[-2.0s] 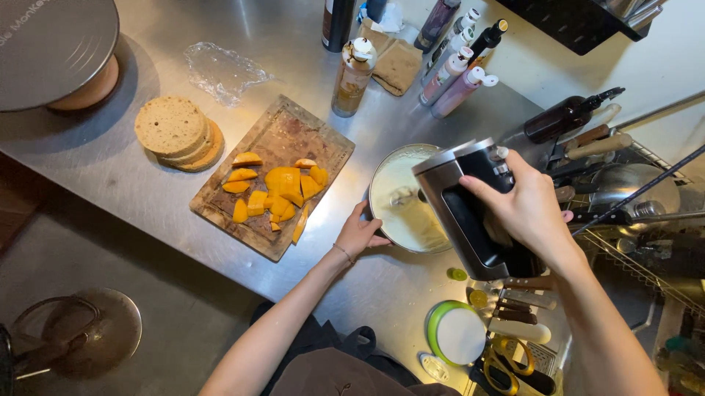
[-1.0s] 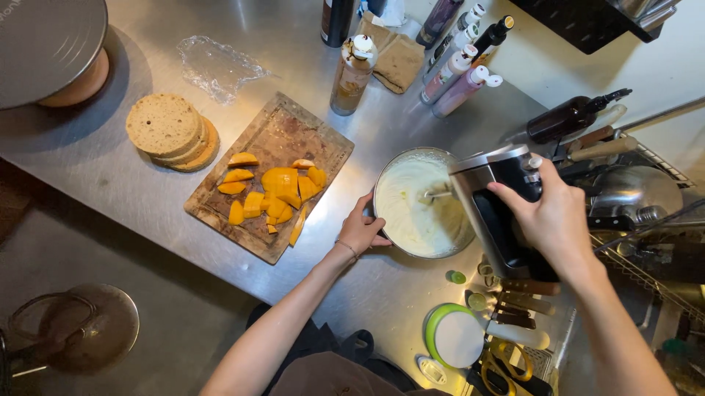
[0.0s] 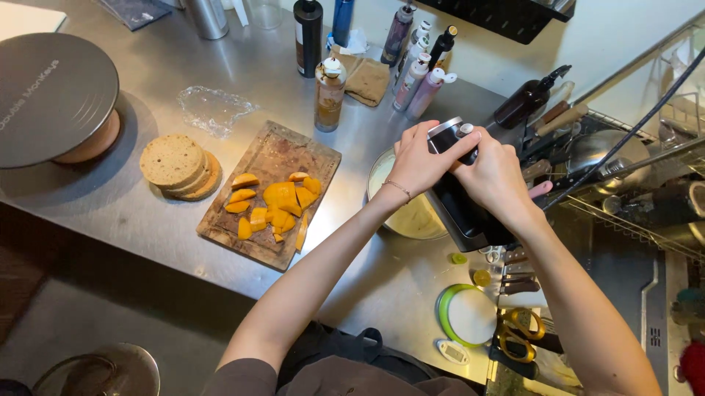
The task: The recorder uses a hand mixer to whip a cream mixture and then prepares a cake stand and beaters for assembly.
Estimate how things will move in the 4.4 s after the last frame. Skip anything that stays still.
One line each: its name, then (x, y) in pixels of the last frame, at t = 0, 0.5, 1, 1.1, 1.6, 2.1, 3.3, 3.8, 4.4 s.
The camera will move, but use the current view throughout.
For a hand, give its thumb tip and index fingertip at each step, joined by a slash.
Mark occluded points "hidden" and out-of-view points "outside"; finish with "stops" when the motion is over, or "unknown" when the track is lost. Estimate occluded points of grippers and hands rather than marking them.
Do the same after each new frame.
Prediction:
black and silver hand mixer: (465, 192) (469, 204) (495, 212) (503, 210) (490, 188) (464, 182) (507, 195) (481, 202) (482, 198)
metal wire beater: hidden hidden hidden hidden (421, 173) (403, 176) (412, 194) (418, 200) (428, 194)
left hand: (474, 144)/(441, 126) (485, 154)/(451, 128) (502, 164)/(484, 131) (489, 168)/(466, 123) (390, 237)/(366, 224) (390, 236)/(365, 219) (385, 230)/(361, 212) (385, 222)/(364, 211) (385, 213)/(359, 195)
right hand: (448, 156)/(463, 136) (459, 167)/(471, 147) (479, 174)/(493, 152) (487, 175)/(508, 150) (485, 167)/(504, 139) (452, 164)/(464, 139) (526, 153)/(525, 145) (466, 178)/(484, 155) (461, 168)/(494, 149)

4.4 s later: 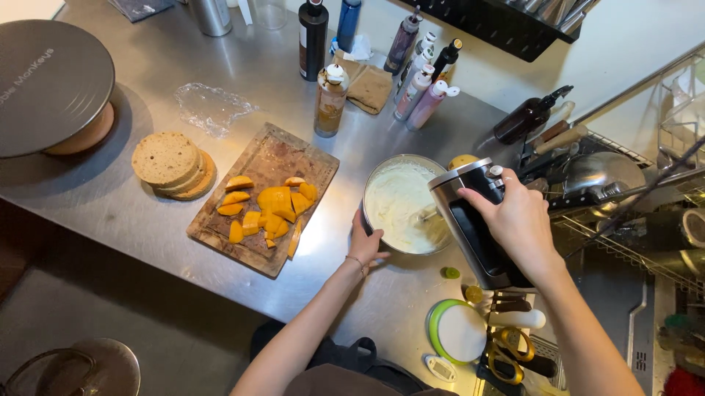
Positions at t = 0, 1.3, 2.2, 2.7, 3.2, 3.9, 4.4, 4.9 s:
black and silver hand mixer: (480, 224) (488, 219) (511, 236) (525, 231) (522, 237) outside outside hidden
metal wire beater: (425, 216) (429, 217) hidden hidden hidden hidden hidden (351, 154)
left hand: (381, 228)/(356, 207) (387, 192)/(378, 170) (528, 193)/(513, 154) (415, 201)/(430, 208) (466, 191)/(487, 189) unknown
right hand: (461, 192)/(496, 174) (466, 192)/(487, 166) (507, 193)/(510, 171) (517, 208)/(537, 186) (546, 204)/(532, 246) outside outside outside

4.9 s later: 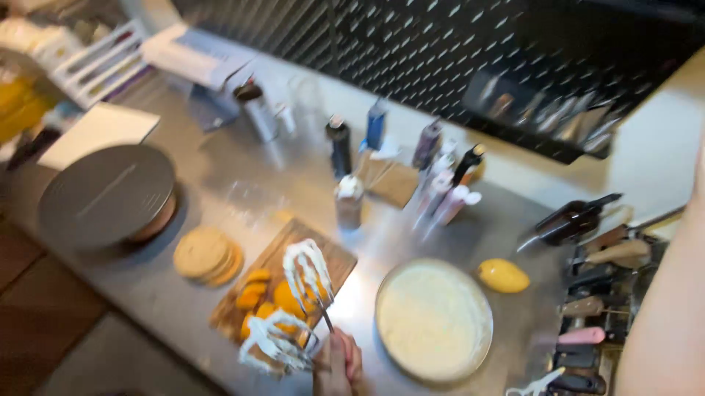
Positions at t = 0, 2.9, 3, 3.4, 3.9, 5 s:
metal wire beater: (311, 280) hidden (70, 332) outside (14, 71) (17, 39)
metal wire beater: (275, 343) hidden (42, 377) outside (13, 84) outside
white square cake board: (99, 132) (99, 132) (99, 132) (99, 132) (97, 97) (99, 98)
right hand: (687, 3)/(641, 42) (239, 368)/(236, 366) (217, 368)/(212, 365) (38, 210)/(37, 204) (57, 115)/(83, 108) (70, 100)/(83, 110)

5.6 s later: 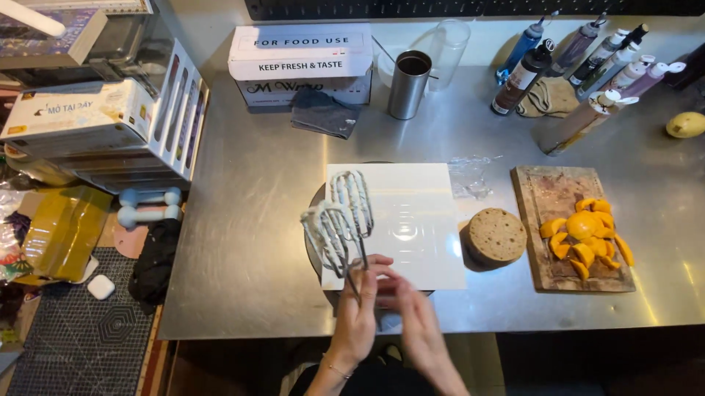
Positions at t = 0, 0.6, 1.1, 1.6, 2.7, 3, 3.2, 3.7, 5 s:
metal wire beater: (352, 211) (390, 182) (378, 207) (378, 210) (430, 187) (424, 188) (414, 186) (395, 210) (459, 210)
metal wire beater: (333, 242) (219, 248) (207, 229) (283, 196) (370, 202) (358, 204) (347, 190) (329, 187) (382, 212)
left hand: (365, 272)/(384, 276) (241, 300)/(260, 294) (227, 297)/(251, 285) (265, 261)/(283, 254) (325, 241)/(337, 216) (314, 240)/(326, 215) (307, 235)/(312, 214) (299, 235)/(302, 220) (345, 253)/(354, 231)
right hand: (408, 281)/(388, 279) (419, 232)/(418, 234) (411, 243)/(411, 234) (411, 243)/(411, 234) (459, 238)/(459, 236) (453, 238)/(453, 232) (444, 237)/(446, 232) (433, 243)/(426, 227) (483, 273)/(480, 272)

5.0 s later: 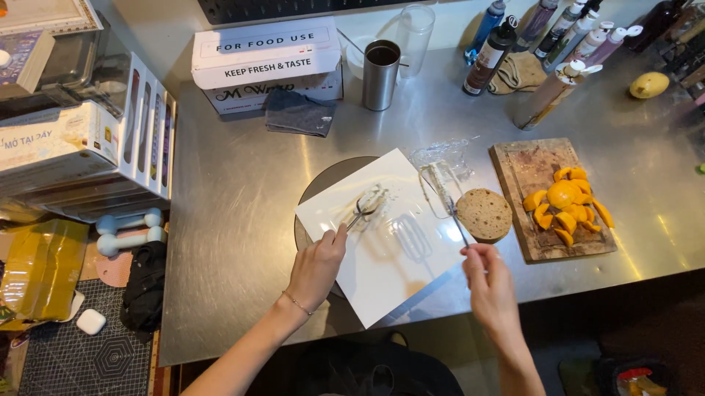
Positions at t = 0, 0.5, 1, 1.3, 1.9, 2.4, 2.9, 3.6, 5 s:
metal wire beater: (443, 195) (405, 214) (405, 220) (415, 215) (417, 231) (349, 226) (328, 211) (325, 209) (374, 200)
metal wire beater: (367, 206) (334, 194) (337, 212) (346, 205) (353, 204) (314, 221) (303, 201) (299, 201) (317, 188)
left hand: (335, 252)/(341, 228) (324, 256)/(340, 264) (328, 272)/(344, 276) (340, 271)/(360, 272) (346, 271)/(365, 270) (360, 274)/(374, 277) (335, 244)/(348, 254) (336, 242)/(350, 252) (324, 239)/(336, 252)
right hand: (473, 253)/(470, 253) (444, 245)/(447, 245) (444, 254)/(446, 251) (449, 259)/(452, 254) (456, 269)/(460, 266) (384, 296)/(390, 279) (407, 285)/(409, 257) (409, 279)/(410, 244) (408, 234)/(406, 222)

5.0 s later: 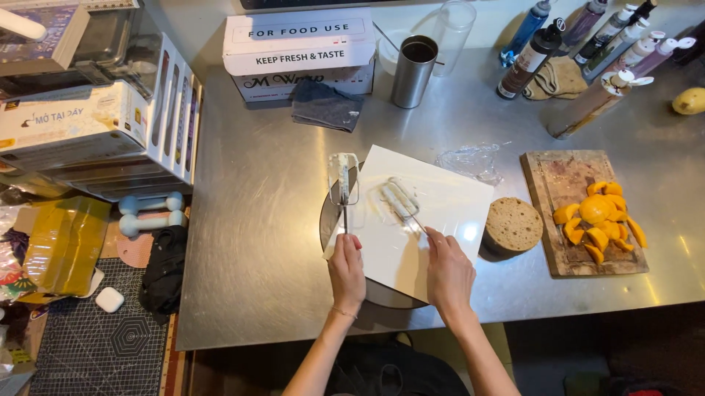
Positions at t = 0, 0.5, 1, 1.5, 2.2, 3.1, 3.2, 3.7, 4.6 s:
metal wire beater: (402, 202) (390, 203) (387, 207) (438, 200) (509, 223) outside outside outside outside
metal wire beater: (344, 185) (346, 218) (344, 222) (363, 197) (492, 217) outside outside outside outside
crumpled clear plastic wrap: (471, 162) (471, 162) (471, 162) (471, 162) (471, 162) outside outside outside hidden
left hand: (347, 237)/(358, 251) (355, 268)/(361, 271) (353, 273)/(363, 278) (328, 239)/(325, 232) (488, 281)/(484, 271) outside outside outside outside
right hand: (435, 240)/(433, 227) (427, 245)/(423, 231) (422, 247)/(417, 235) (467, 253)/(468, 241) (488, 284)/(480, 276) outside outside outside outside

